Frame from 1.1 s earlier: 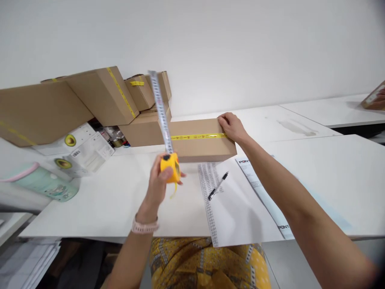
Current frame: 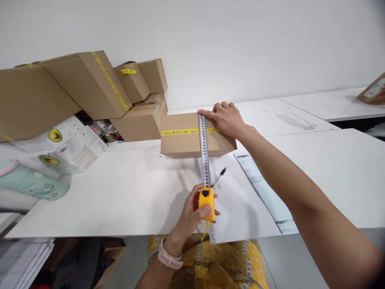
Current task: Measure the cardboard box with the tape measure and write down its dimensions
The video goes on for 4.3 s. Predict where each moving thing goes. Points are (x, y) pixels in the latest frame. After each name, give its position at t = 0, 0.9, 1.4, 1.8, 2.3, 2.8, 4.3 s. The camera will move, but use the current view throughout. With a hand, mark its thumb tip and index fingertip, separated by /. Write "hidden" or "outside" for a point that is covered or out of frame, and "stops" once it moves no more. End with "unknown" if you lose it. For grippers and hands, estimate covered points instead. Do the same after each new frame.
brown cardboard box with yellow tape stripe: (197, 135) (198, 146) (191, 147) stops
yellow tape measure: (206, 204) (210, 215) (212, 221) (211, 222) (212, 223) (210, 215) (183, 141)
black and clear pen: (219, 178) (219, 178) (219, 178) (219, 178) (219, 178) (219, 178) (238, 171)
right hand: (209, 116)/(199, 111) (209, 130)/(214, 123) (240, 138)/(231, 128) (243, 113)/(232, 116) (253, 117)/(249, 116) (243, 159)/(252, 142) (245, 175)/(240, 168)

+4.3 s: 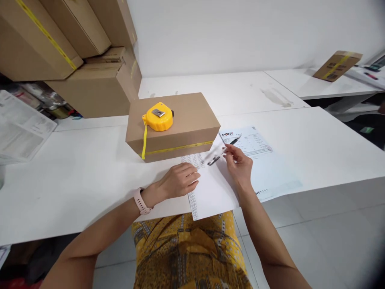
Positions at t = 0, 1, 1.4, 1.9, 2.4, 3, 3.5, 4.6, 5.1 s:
black and clear pen: (224, 151) (218, 171) (218, 174) (218, 174) (219, 173) (220, 173) (220, 173) (218, 165) (218, 165)
left hand: (196, 180)/(199, 179) (185, 176)/(186, 180) stops
right hand: (229, 154)/(225, 146) (194, 171)/(200, 176) (195, 173)/(201, 179) (195, 173)/(200, 179) (196, 172)/(202, 178) (196, 172)/(202, 178) (196, 172)/(202, 178) (196, 170)/(202, 173) (196, 169)/(202, 174)

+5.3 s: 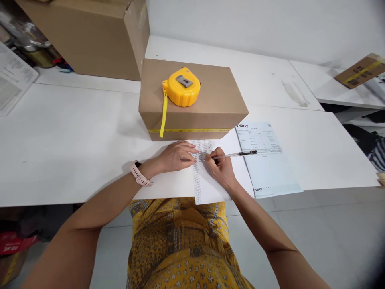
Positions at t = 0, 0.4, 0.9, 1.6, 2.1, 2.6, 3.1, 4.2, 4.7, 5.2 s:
yellow tape measure: (183, 88) (183, 88) (183, 88) (183, 88) (183, 88) (183, 88) (186, 82) (100, 59) (114, 65) (114, 67)
black and clear pen: (232, 155) (231, 155) (231, 155) (233, 155) (249, 165) (227, 163) stops
left hand: (193, 160)/(194, 164) (193, 160)/(195, 165) (192, 160)/(194, 165) (193, 160)/(195, 165) (193, 161)/(194, 165) (192, 148)/(195, 143) (197, 102)/(180, 68) (97, 42)/(104, 45) (108, 47)/(118, 55) (106, 46)/(119, 54)
right hand: (206, 156)/(212, 161) (207, 156)/(212, 161) (207, 157)/(212, 161) (208, 156)/(213, 161) (228, 151)/(227, 152) (240, 156)/(229, 145) (247, 152)/(240, 145) (251, 79)/(247, 93) (230, 79)/(231, 91) (234, 79)/(231, 92)

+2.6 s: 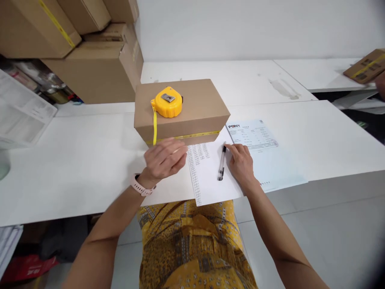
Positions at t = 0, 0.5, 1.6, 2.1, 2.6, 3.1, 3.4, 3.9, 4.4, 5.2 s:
brown cardboard box with yellow tape stripe: (181, 113) (181, 113) (181, 113) (181, 113) (181, 113) (181, 113) (181, 113) (181, 113) (181, 113) (186, 102)
yellow tape measure: (168, 103) (170, 99) (104, 94) (115, 95) (114, 97) (181, 164) (188, 142) (189, 140) (187, 147) (116, 116)
left hand: (185, 152)/(187, 148) (182, 113)/(164, 89) (101, 83)/(106, 83) (109, 84)/(117, 87) (107, 84)/(118, 87) (190, 169)/(193, 157) (196, 130)/(201, 134) (199, 125)/(202, 131) (195, 142)/(188, 134) (122, 115)/(119, 105)
right hand: (236, 155)/(224, 146) (240, 150)/(232, 144) (230, 86)/(229, 98) (211, 89)/(215, 98) (215, 89)/(215, 100) (185, 70)/(188, 83) (187, 67)/(183, 73) (183, 79)/(179, 84) (197, 55)/(189, 58) (220, 67)/(217, 75)

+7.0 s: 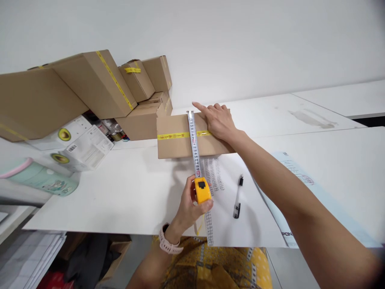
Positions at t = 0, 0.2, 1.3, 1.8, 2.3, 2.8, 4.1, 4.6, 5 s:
brown cardboard box with yellow tape stripe: (195, 135) (195, 143) (193, 146) stops
yellow tape measure: (203, 190) (202, 212) (197, 228) (170, 130) (171, 132) (174, 134) stops
black and clear pen: (238, 197) (238, 197) (238, 197) (242, 196) (243, 197) (247, 192) (232, 186) stops
left hand: (213, 201)/(201, 180) (214, 227)/(200, 197) (211, 243)/(197, 208) (179, 138)/(169, 117) (207, 157)/(196, 129) (209, 159)/(209, 144) (213, 201)/(219, 178) stops
right hand: (206, 114)/(194, 105) (210, 122)/(199, 119) (217, 196)/(218, 206) (235, 189)/(237, 184) (244, 191)/(238, 186) (250, 188)/(242, 183) (219, 185)/(226, 191) stops

